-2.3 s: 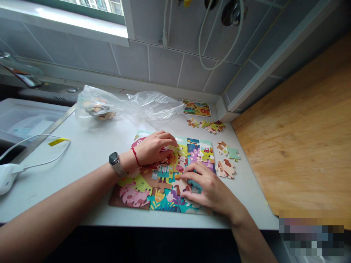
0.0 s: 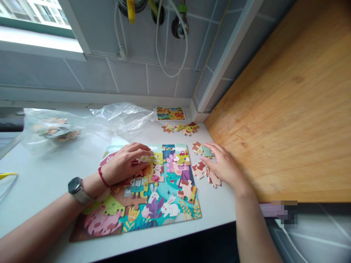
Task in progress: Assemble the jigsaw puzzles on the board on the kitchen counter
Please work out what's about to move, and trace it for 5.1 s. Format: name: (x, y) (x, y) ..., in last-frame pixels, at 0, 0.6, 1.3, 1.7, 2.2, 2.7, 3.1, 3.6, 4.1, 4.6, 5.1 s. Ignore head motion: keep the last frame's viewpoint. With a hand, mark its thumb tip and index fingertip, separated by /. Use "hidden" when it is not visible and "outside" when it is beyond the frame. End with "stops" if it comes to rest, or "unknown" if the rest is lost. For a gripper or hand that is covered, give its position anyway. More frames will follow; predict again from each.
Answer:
brown, cream and yellow puzzle piece: (197, 148) (201, 146) (185, 139) (196, 141) stops
dark brown and lime green puzzle piece: (194, 127) (194, 127) (194, 127) (194, 127) (194, 127) (194, 127) (194, 127) (196, 128) (169, 143) (156, 171) (130, 219)
left hand: (149, 162)/(153, 156) (139, 160)/(152, 157) (147, 159)/(150, 150) stops
right hand: (203, 155)/(202, 145) (198, 151)/(199, 142) (186, 133)/(184, 131) (197, 135)/(197, 133) (190, 136)/(189, 131) (183, 141)/(183, 136) (195, 130)/(195, 127) (190, 130)/(193, 121) (171, 144)/(160, 134) (156, 168)/(151, 168) (130, 216)/(128, 218)

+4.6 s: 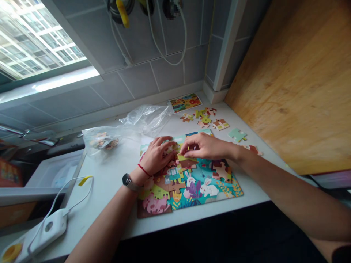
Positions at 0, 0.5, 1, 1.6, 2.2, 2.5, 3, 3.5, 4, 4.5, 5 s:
dark brown and lime green puzzle piece: (186, 159) (176, 200) (174, 200) (174, 200) (178, 200) stops
left hand: (175, 151)/(177, 144) (175, 151)/(177, 143) (175, 151)/(177, 143) (176, 151)/(176, 143) (176, 151)/(176, 143) (175, 150)/(176, 143) (176, 150)/(177, 144) (177, 151)/(177, 144) (176, 151)/(177, 144) (159, 144)/(169, 136) (166, 150)/(178, 145)
right hand: (186, 156)/(181, 157) (175, 198)/(174, 200) (171, 200)/(170, 199) (172, 202)/(175, 198) (180, 215)/(190, 213) (180, 209)/(189, 208) stops

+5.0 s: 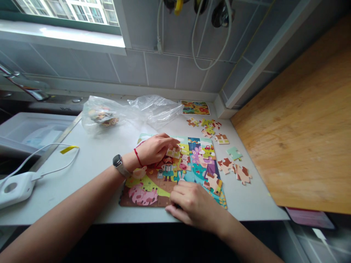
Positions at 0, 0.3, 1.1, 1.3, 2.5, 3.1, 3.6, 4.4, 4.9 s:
cream puzzle piece with brown patches and a yellow edge: (213, 183) (213, 183) (208, 170) (195, 172) (186, 181) (189, 189) (216, 177) stops
pinkish cream puzzle piece with reddish brown patches: (225, 165) (225, 165) (225, 165) (225, 165) (225, 165) (225, 165) (226, 166) (207, 160) (195, 162)
left hand: (167, 146)/(180, 144) (179, 158)/(185, 150) (178, 156)/(185, 150) (178, 155)/(184, 150) (178, 155)/(183, 151) (178, 155)/(184, 151) (178, 155)/(184, 151) (178, 155)/(183, 151) (183, 169)/(192, 160)
right hand: (167, 207)/(174, 207) (173, 212)/(178, 208) (211, 179)/(206, 164) (201, 178)/(194, 165) (185, 177)/(194, 183) (187, 184)/(197, 189) (232, 168)/(226, 158) (213, 156)/(210, 154) (199, 162)/(193, 158)

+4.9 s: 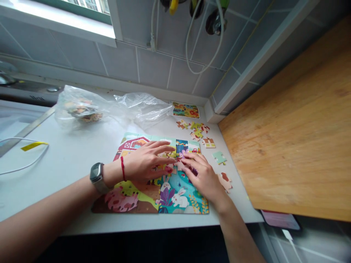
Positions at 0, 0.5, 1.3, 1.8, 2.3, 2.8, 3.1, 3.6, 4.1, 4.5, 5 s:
cream puzzle piece with brown patches and a yellow edge: (200, 180) (200, 180) (200, 180) (200, 180) (205, 181) (199, 170) (198, 171) (198, 172) (197, 172) (196, 170) (194, 169)
right hand: (184, 165)/(179, 160) (181, 172)/(177, 165) (181, 174)/(177, 170) (204, 187)/(201, 171) (204, 184)/(202, 178) (198, 175)/(195, 167) (194, 176)/(193, 166) (194, 177)/(191, 164) (201, 176)/(191, 169) (193, 181)/(199, 170) (200, 175)/(196, 160)

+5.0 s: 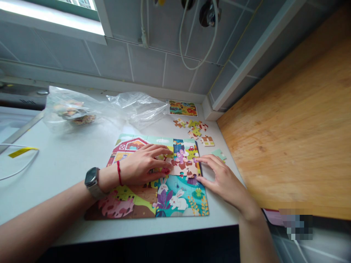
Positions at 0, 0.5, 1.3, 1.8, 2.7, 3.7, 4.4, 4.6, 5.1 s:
cream puzzle piece with brown patches and a yellow edge: (192, 169) (193, 169) (185, 169) (184, 166) (184, 163) (183, 175) (183, 185) stops
left hand: (166, 175)/(173, 169) (167, 175)/(172, 169) (166, 175)/(175, 167) (166, 173)/(174, 166) (167, 170)/(171, 165) (166, 175)/(175, 170) (166, 181)/(176, 176) (166, 187)/(177, 180) (165, 181)/(177, 176)
right hand: (198, 175)/(193, 160) (195, 175)/(192, 162) (191, 171)/(189, 165) (183, 156)/(173, 161) (181, 171)/(184, 162) (184, 177)/(184, 171) (183, 179)/(187, 177) stops

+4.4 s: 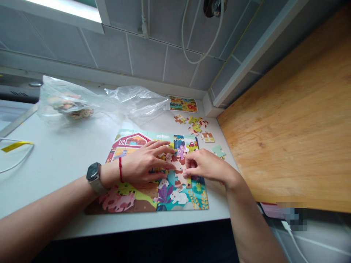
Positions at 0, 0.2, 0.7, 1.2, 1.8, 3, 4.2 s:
cream puzzle piece with brown patches and a yellow edge: (184, 180) (184, 180) (183, 179) (182, 178) (180, 179) (187, 179) (197, 176)
right hand: (184, 175)/(188, 173) (184, 175)/(189, 172) (184, 173)/(190, 172) (188, 187)/(188, 175) (181, 186)/(178, 174) (191, 191)/(186, 187) (195, 192)/(188, 185)

